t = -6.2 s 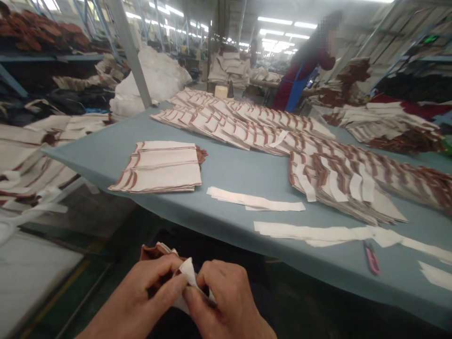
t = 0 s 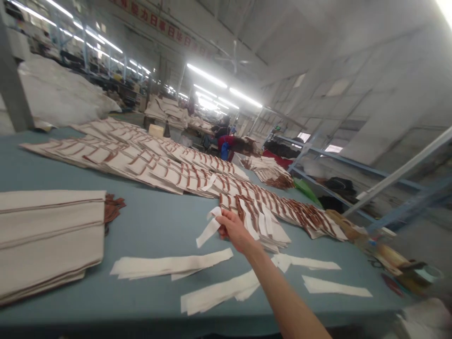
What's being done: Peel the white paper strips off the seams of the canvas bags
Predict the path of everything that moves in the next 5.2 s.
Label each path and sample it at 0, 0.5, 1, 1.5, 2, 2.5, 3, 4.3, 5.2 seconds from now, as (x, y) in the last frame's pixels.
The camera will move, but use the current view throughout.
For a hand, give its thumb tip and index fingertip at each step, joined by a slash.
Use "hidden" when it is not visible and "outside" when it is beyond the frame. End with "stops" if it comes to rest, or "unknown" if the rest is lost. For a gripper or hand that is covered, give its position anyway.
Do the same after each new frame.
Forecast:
white paper strip: (210, 228) outside outside outside outside outside outside outside outside
right hand: (208, 215)/(209, 220) outside outside outside outside outside outside outside outside

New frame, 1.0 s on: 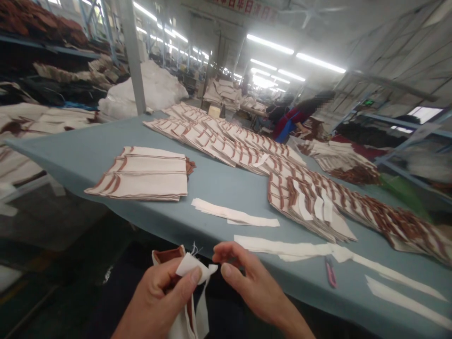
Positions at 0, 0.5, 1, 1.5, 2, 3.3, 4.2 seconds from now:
cream canvas bag with brown lining: (181, 301) (186, 304) (179, 314) (176, 311) (186, 320) (164, 306) (165, 308)
white paper strip: (200, 281) (194, 269) (189, 268) (190, 266) (205, 261) (191, 302) (194, 308)
left hand: (207, 273)/(198, 296) (214, 278)/(202, 301) (193, 273)/(191, 299) (185, 276)/(196, 282) (193, 287)/(198, 272) unknown
right hand: (213, 270)/(207, 260) (194, 264)/(193, 266) (193, 259)/(190, 263) (196, 270)/(189, 262) (208, 247)/(198, 257) (180, 294)/(175, 314) (187, 297)/(186, 316)

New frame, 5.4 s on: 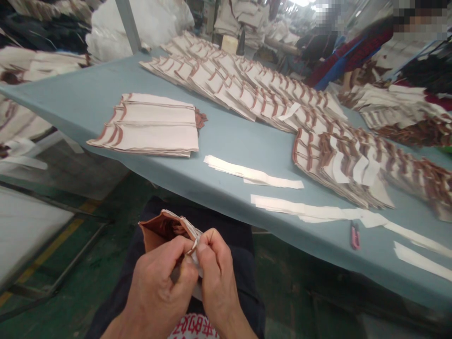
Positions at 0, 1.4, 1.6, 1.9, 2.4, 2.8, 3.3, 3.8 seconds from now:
cream canvas bag with brown lining: (173, 250) (176, 254) (184, 254) (185, 261) (170, 271) (185, 275) (193, 263) (212, 276)
white paper strip: (197, 262) (176, 286) (176, 287) (176, 287) (173, 303) (173, 308) (193, 303) (193, 294)
left hand: (185, 252)/(195, 270) (156, 237)/(171, 258) (168, 240)/(179, 255) (165, 243)/(184, 253) (171, 245)/(153, 256) (173, 253)/(162, 258) (206, 238)/(173, 266) (207, 237)/(166, 250)

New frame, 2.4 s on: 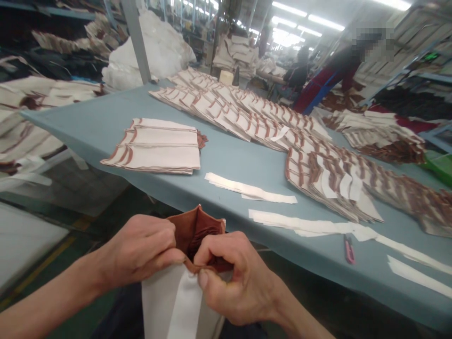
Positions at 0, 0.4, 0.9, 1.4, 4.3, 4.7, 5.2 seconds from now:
cream canvas bag with brown lining: (182, 278) (196, 280) (201, 271) (218, 282) (193, 279) (215, 282) (212, 286)
white paper strip: (185, 306) (186, 309) (202, 306) (202, 297) (121, 292) hidden hidden
left hand: (183, 254)/(164, 267) (188, 258)/(173, 267) (212, 248)/(183, 274) (215, 244)/(176, 261) (160, 248)/(162, 245) (215, 266)/(210, 263) (206, 247)/(206, 262)
right hand: (206, 277)/(209, 284) (202, 271)/(205, 283) (211, 269)/(222, 274) (214, 260)/(227, 277) (221, 239)/(226, 256) (225, 245)/(234, 257) (222, 239)/(231, 252)

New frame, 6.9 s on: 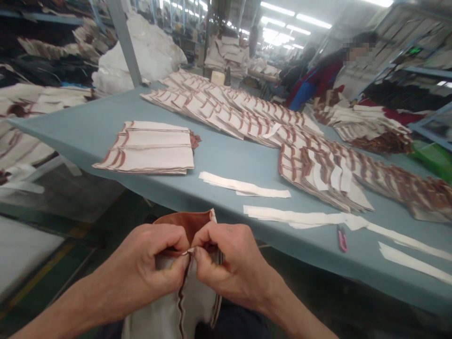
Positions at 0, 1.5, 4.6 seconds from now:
left hand: (177, 254)/(165, 271) (164, 240)/(167, 262) (177, 254)/(165, 274)
right hand: (200, 251)/(195, 260) (182, 254)/(188, 262) (208, 267)/(199, 277)

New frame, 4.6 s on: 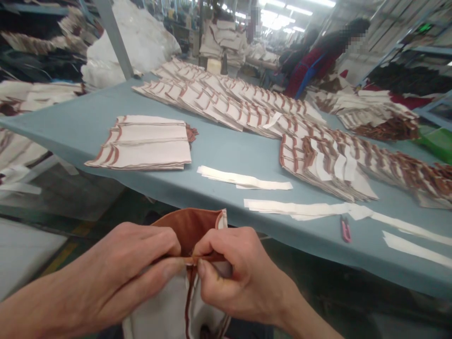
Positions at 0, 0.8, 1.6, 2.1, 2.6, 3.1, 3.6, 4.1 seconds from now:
cream canvas bag with brown lining: (182, 287) (184, 285) (194, 283) (203, 281) (198, 288) (203, 283) (203, 280) (198, 283)
left hand: (172, 253)/(161, 275) (194, 258)/(170, 275) unknown
right hand: (206, 266)/(197, 276) (205, 256)/(199, 270) (223, 230)/(226, 248) (197, 268)/(210, 278) (201, 265)/(211, 258) (197, 267)/(214, 260) (200, 262)/(212, 264) (201, 255)/(202, 261)

